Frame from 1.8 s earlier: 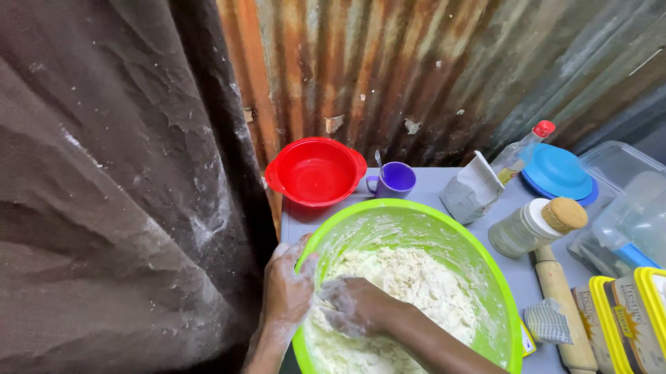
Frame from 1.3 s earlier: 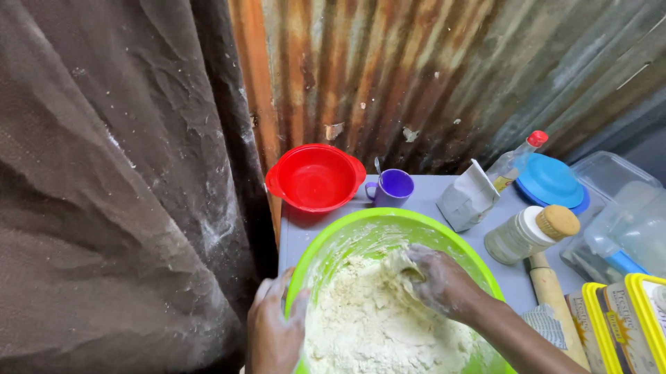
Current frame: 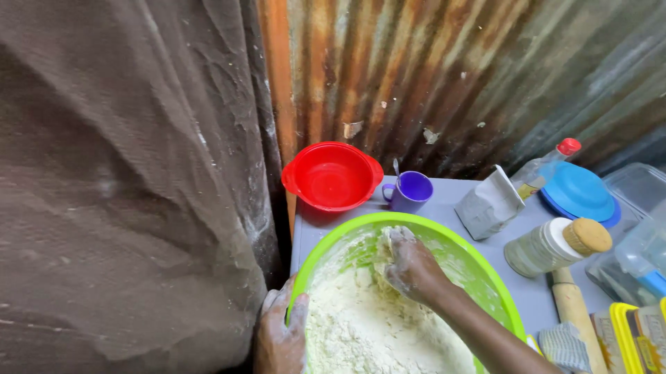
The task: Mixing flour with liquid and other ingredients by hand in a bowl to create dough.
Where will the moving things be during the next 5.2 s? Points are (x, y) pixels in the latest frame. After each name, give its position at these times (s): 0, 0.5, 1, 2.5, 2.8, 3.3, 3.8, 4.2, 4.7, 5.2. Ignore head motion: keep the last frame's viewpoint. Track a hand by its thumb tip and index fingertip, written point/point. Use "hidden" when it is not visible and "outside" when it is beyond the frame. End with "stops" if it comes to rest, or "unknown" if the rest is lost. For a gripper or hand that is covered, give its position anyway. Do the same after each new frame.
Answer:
large green mixing bowl: (404, 317) (408, 307) (406, 305) (406, 297) (407, 296) (408, 288) (400, 300) (398, 299) (402, 293) (402, 295)
shaggy flour dough: (383, 322) (380, 311) (389, 308) (391, 310) (390, 312) (388, 305) (390, 307) (388, 314) (388, 297) (385, 301)
left hand: (300, 297)/(298, 274) (307, 264)/(313, 247) (316, 254)/(320, 238) (307, 259)/(304, 247) (300, 291)/(296, 271) (302, 266)/(303, 250) (300, 251)/(303, 238) (294, 268)/(294, 251) (291, 268)/(292, 250) (296, 256)/(300, 241)
right hand: (392, 269)/(384, 254) (358, 251)/(369, 259) (319, 322)/(323, 310) (414, 276)/(405, 271) (357, 249)/(353, 249) (357, 240)/(360, 242) (316, 328)/(318, 312) (388, 291)/(380, 280) (317, 298)/(323, 304) (338, 252)/(341, 258)

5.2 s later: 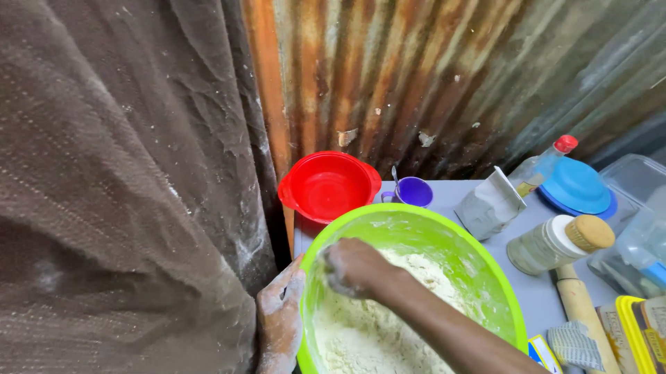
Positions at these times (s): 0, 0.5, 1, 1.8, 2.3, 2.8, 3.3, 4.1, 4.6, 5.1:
large green mixing bowl: (411, 308) (411, 310) (412, 318) (405, 298) (405, 288) (413, 304) (415, 310) (420, 316) (450, 328) (446, 337)
shaggy flour dough: (393, 315) (389, 322) (402, 320) (398, 320) (387, 302) (397, 305) (398, 321) (401, 326) (419, 338) (441, 361)
left hand: (300, 275)/(303, 258) (302, 274)/(305, 256) (302, 273)/(304, 255) (301, 272)/(304, 258) (301, 269)/(301, 256) (322, 283)/(308, 251) (320, 281)/(311, 254) (323, 284)/(314, 261) (353, 272)/(347, 249) (361, 282)/(348, 270)
right hand: (342, 266)/(346, 273) (360, 253)/(363, 257) (335, 364)/(339, 334) (472, 360)/(466, 352) (414, 318)/(408, 319) (441, 280)/(439, 277) (366, 264)/(373, 267) (402, 323)/(402, 313) (364, 298)/(371, 295) (440, 360)/(448, 361)

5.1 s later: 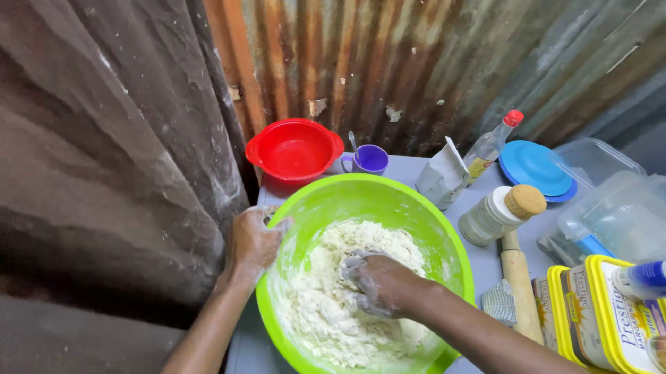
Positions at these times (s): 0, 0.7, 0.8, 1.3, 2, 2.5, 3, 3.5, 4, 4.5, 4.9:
large green mixing bowl: (364, 276) (365, 274) (363, 279) (360, 281) (359, 274) (357, 263) (357, 273) (356, 278) (355, 287) stops
shaggy flour dough: (354, 293) (348, 289) (344, 294) (355, 284) (345, 287) (344, 278) (340, 276) (336, 280) (330, 282) (335, 285) (329, 288)
left hand: (291, 220)/(285, 212) (304, 204)/(293, 200) (311, 196)/(298, 202) (266, 270)/(259, 246) (286, 216)/(286, 208) (286, 204)/(284, 192) (270, 245)/(268, 221) (271, 246)/(271, 234) (269, 303)/(265, 300) (263, 307)/(260, 303) (259, 313)/(257, 303)
right hand: (353, 292)/(360, 294) (348, 272)/(345, 274) (334, 258)/(340, 269) (300, 292)/(302, 296) (398, 318)/(383, 290) (339, 300)/(350, 306) (348, 285)/(352, 285) (336, 298)/(344, 304) (330, 303)/(336, 305) stops

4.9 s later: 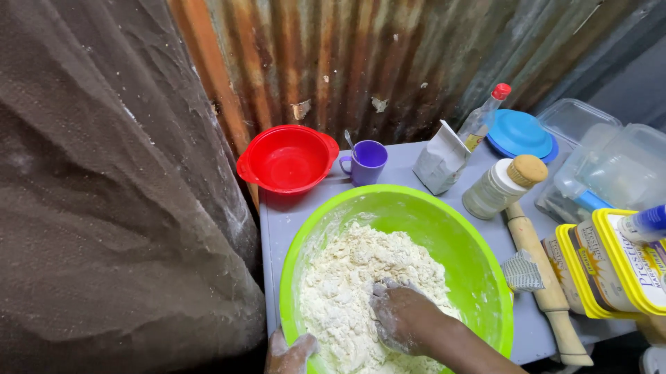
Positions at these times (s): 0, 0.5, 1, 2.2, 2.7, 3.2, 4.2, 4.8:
large green mixing bowl: (395, 294) (412, 240) (418, 157) hidden hidden hidden (375, 267) (391, 276)
shaggy flour dough: (371, 298) (381, 251) (390, 182) (269, 304) (299, 292) (333, 277) (361, 266) (371, 281)
left hand: (312, 343)/(301, 331) (326, 303)/(320, 271) (340, 230)/(313, 202) unknown
right hand: (380, 317)/(383, 317) (396, 263)/(391, 259) (405, 198)/(396, 186) (254, 351)/(263, 357) unknown

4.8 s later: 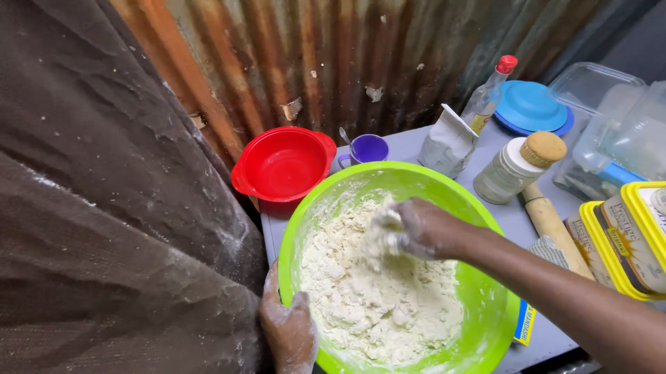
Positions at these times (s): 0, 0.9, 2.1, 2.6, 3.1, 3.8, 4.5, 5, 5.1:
shaggy flour dough: (377, 288) (381, 287) (369, 277) (370, 271) (372, 280) (377, 291) (380, 292) (372, 282) (372, 281)
red plastic bowl with handles: (284, 166) (284, 166) (277, 174) (267, 168) (243, 174) (319, 195) (337, 194) (316, 188) (311, 182)
left hand: (299, 300)/(280, 259) (295, 281)/(280, 262) (243, 193)/(231, 201) (242, 189)/(236, 189) (211, 206)/(204, 182) (274, 229)/(273, 219) (292, 230)/(293, 222) (274, 221)/(272, 214) (268, 216)/(267, 208)
right hand: (396, 241)/(390, 221) (402, 321)/(418, 318) (365, 273)/(374, 225) (387, 240)/(382, 245) (380, 237)/(373, 210) (395, 251)/(393, 249) (372, 243)/(362, 251) stops

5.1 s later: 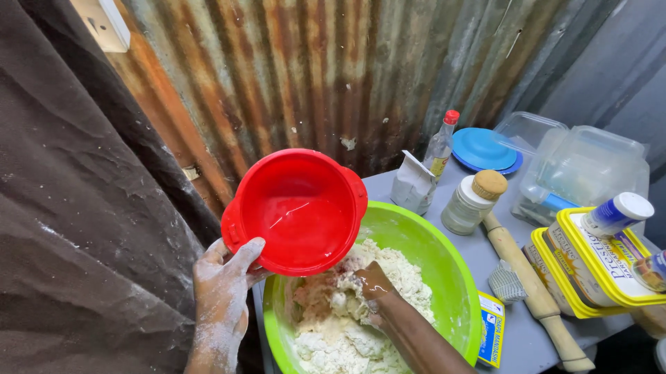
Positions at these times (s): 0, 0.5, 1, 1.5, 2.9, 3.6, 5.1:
large green mixing bowl: (373, 301) (373, 301) (373, 301) (373, 301) (383, 304) (394, 308) (396, 300)
shaggy flour dough: (359, 310) (357, 306) (358, 305) (360, 304) (364, 310) (374, 325) (378, 326)
red plastic bowl with handles: (296, 212) (300, 209) (276, 198) (253, 216) (269, 220) stops
left hand: (260, 242)/(259, 235) (269, 241)/(266, 238) (247, 231)/(243, 222) (238, 240)/(233, 237) (289, 296)/(280, 291) (304, 268)/(295, 262) (310, 253)/(304, 246)
right hand: (356, 278)/(351, 284) (337, 259)/(330, 266) (336, 262)/(331, 267) (365, 276)/(372, 261) (396, 329)/(403, 328) (363, 275)/(371, 268) (346, 275)/(342, 270)

